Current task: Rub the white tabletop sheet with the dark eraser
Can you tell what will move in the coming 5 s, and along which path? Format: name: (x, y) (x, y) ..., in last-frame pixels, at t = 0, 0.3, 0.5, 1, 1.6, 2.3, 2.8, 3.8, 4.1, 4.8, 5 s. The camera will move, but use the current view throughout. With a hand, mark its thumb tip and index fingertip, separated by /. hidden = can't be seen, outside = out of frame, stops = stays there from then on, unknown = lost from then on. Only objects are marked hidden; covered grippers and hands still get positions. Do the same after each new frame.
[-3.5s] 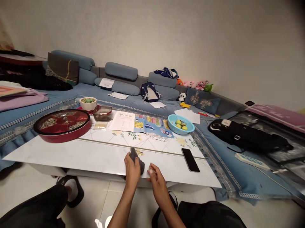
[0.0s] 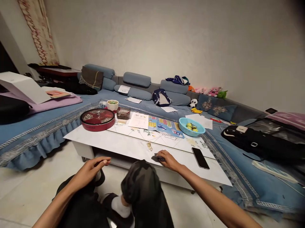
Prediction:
dark gray eraser cloth: (158, 158) (151, 152) (149, 150) (151, 152) (151, 155) (163, 145) (163, 139) (143, 141) (150, 142) (148, 150) (156, 150)
left hand: (108, 161)/(112, 159) (110, 164)/(114, 163) (118, 172)/(117, 184) (116, 177)/(116, 187) (126, 168)/(126, 180) (133, 162)/(133, 174) (130, 164)/(131, 175) (125, 167)/(125, 181) (123, 170)/(123, 183) (135, 164)/(134, 176) (136, 163)/(135, 174)
right hand: (160, 160)/(155, 158) (154, 154)/(149, 152) (152, 153)/(148, 150) (154, 153)/(150, 151) (154, 156)/(149, 153) (164, 144)/(163, 144) (163, 142)/(161, 141) (144, 142)/(141, 143) (151, 142)/(148, 145) (150, 148)/(147, 151) (156, 150)/(153, 152)

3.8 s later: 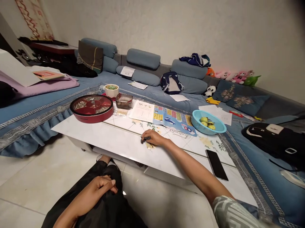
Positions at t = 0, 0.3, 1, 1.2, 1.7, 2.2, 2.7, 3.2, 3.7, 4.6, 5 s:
dark gray eraser cloth: (145, 139) (153, 141) (149, 151) (161, 152) (165, 144) (186, 157) (185, 159) (178, 152) (169, 140) (165, 150) (167, 145)
left hand: (116, 180)/(116, 196) (114, 182)/(113, 197) (130, 175)/(129, 188) (132, 173)/(131, 187) (124, 178)/(123, 192) (130, 174)/(129, 188) (127, 175)/(127, 186) (127, 175)/(127, 187) (141, 195)/(141, 202) (146, 203)/(146, 207) (146, 203)/(146, 208)
right hand: (146, 140)/(142, 142) (155, 141)/(150, 144) (153, 150)/(148, 153) (160, 151)/(157, 155) (167, 146)/(161, 144) (187, 146)/(187, 147) (186, 159)/(186, 154) (176, 150)/(177, 146) (169, 143)/(167, 137) (165, 154)/(165, 150) (165, 147)/(165, 145)

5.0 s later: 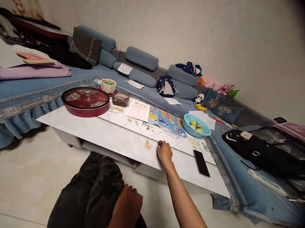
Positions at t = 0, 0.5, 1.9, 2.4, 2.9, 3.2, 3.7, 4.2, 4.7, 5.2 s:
dark gray eraser cloth: (160, 144) (152, 144) (145, 142) (139, 136) (138, 133) (137, 130) (132, 137) (132, 144) (133, 144) (140, 137)
left hand: (139, 198)/(138, 202) (136, 199)/(136, 203) (136, 199)/(135, 205) (136, 200)/(134, 206) (136, 201)/(133, 206) (136, 200)/(133, 206) (137, 200)/(134, 206) (137, 199)/(133, 205) (134, 200)/(130, 205) (133, 199)/(130, 203)
right hand: (159, 145)/(159, 143) (152, 147)/(153, 144) (144, 145)/(146, 142) (140, 141)/(140, 138) (141, 134)/(140, 131) (141, 132)/(138, 129) (136, 134)/(128, 136) (136, 142)/(131, 147) (135, 143)/(132, 147) (144, 134)/(137, 135)

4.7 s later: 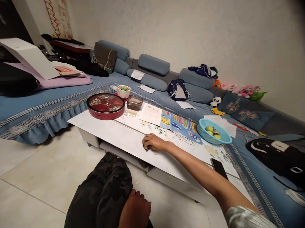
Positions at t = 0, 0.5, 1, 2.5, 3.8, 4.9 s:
dark gray eraser cloth: (147, 148) (153, 141) (163, 138) (157, 141) (151, 158) (162, 142)
right hand: (149, 146)/(147, 151) (158, 138)/(150, 139) (164, 138)/(163, 137) (163, 142)/(161, 141) (156, 159)/(153, 157) (166, 146)/(164, 144)

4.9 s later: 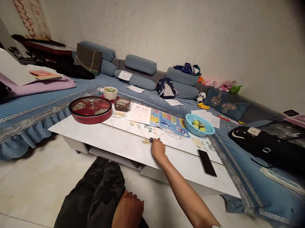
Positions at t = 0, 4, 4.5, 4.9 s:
dark gray eraser cloth: (152, 140) (180, 142) (158, 142) (159, 133)
right hand: (155, 143)/(154, 142) (182, 145)/(180, 144) (159, 146)/(157, 143) (159, 135)/(157, 134)

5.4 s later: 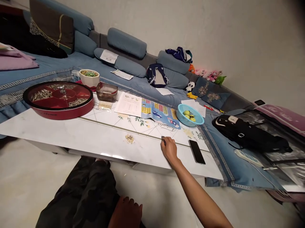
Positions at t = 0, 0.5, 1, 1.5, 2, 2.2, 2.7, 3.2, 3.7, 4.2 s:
dark gray eraser cloth: (163, 140) (164, 153) (151, 152) (132, 137) (129, 140) (135, 149) (126, 146) (130, 136) (125, 130) (116, 132)
left hand: (140, 207)/(137, 213) (140, 205)/(140, 212) (142, 204)/(140, 210) (141, 207)/(141, 211) (139, 209)/(138, 214) (140, 207)/(138, 213) (141, 208)/(140, 214) (141, 207)/(139, 213) (142, 206)/(139, 211) (143, 204)/(141, 208)
right hand: (163, 141)/(160, 139) (162, 154)/(160, 152) (150, 153)/(147, 149) (133, 140)/(131, 136) (131, 144)/(127, 142) (134, 151)/(130, 148) (127, 149)/(123, 147) (131, 138)/(128, 137) (126, 132)/(121, 131) (118, 133)/(111, 136)

